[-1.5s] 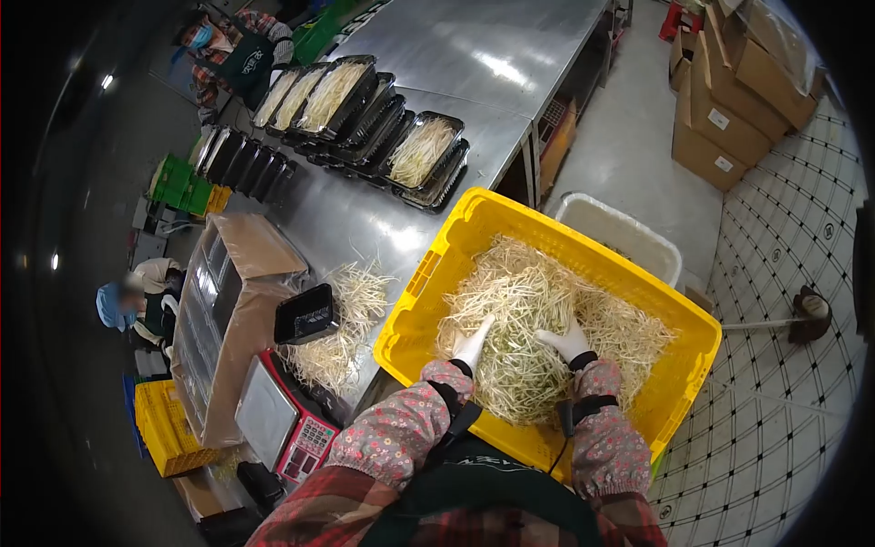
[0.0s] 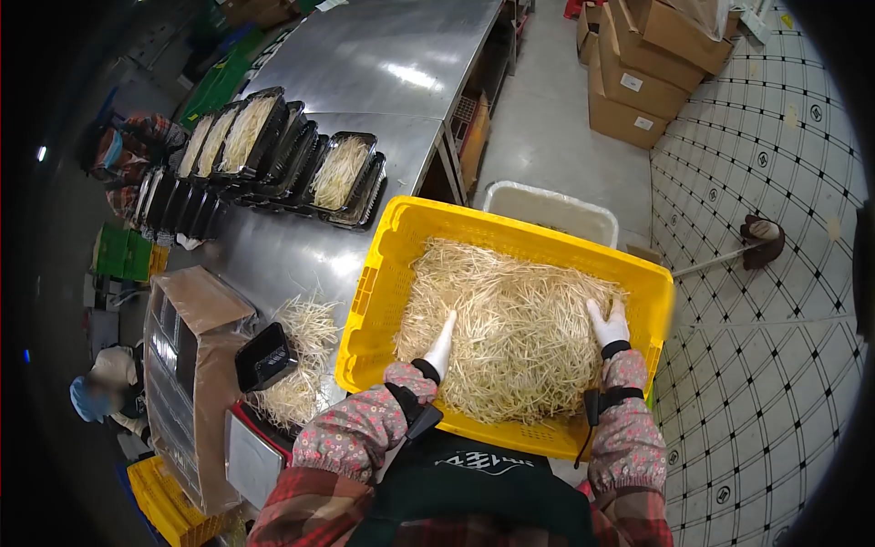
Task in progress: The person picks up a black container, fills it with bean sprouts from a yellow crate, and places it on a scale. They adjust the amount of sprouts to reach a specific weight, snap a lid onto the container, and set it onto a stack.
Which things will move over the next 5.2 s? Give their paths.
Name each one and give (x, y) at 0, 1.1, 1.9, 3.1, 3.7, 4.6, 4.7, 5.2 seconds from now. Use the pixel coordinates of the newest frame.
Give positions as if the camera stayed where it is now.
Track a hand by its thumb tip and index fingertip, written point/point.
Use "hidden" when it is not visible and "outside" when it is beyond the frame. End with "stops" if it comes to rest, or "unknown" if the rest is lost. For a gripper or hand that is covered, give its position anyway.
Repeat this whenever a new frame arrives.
clump of bean sprouts: (520, 345) (488, 344) (468, 334) (462, 323) (465, 318) (471, 298) (473, 294) (466, 296)
left hand: (453, 309)/(454, 319) (418, 318)/(418, 314) (340, 349)/(353, 336) (445, 371)/(445, 310) (445, 339)/(438, 318) (458, 322)/(456, 266) (459, 315)/(455, 278) (448, 342)/(458, 298)
right hand: (587, 302)/(612, 293) (548, 325)/(590, 289) (504, 312)/(539, 268) (471, 380)/(468, 320) (492, 317)/(481, 294) (496, 315)/(492, 267) (501, 301)/(498, 283) (489, 289)/(483, 264)

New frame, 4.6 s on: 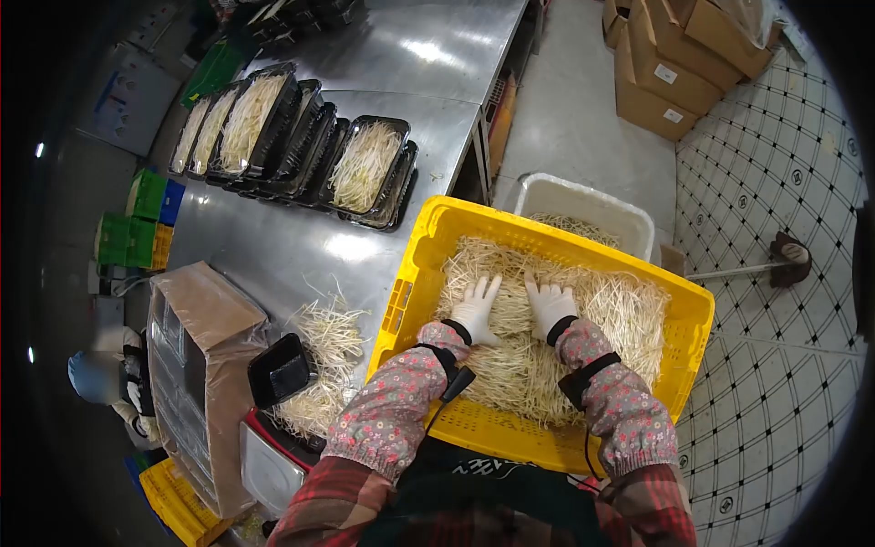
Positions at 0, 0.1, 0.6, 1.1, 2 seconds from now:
clump of bean sprouts: (510, 309) (512, 304) (507, 310) (476, 337) (469, 345)
left hand: (495, 335)/(495, 274) (496, 327)/(492, 286) (486, 359)/(498, 312) (375, 383)/(386, 372) (258, 389)/(258, 387)
right hand: (535, 328)/(533, 276) (541, 312)/(539, 293) (532, 302)/(526, 275) (467, 354)/(485, 298) (479, 367)/(472, 312)

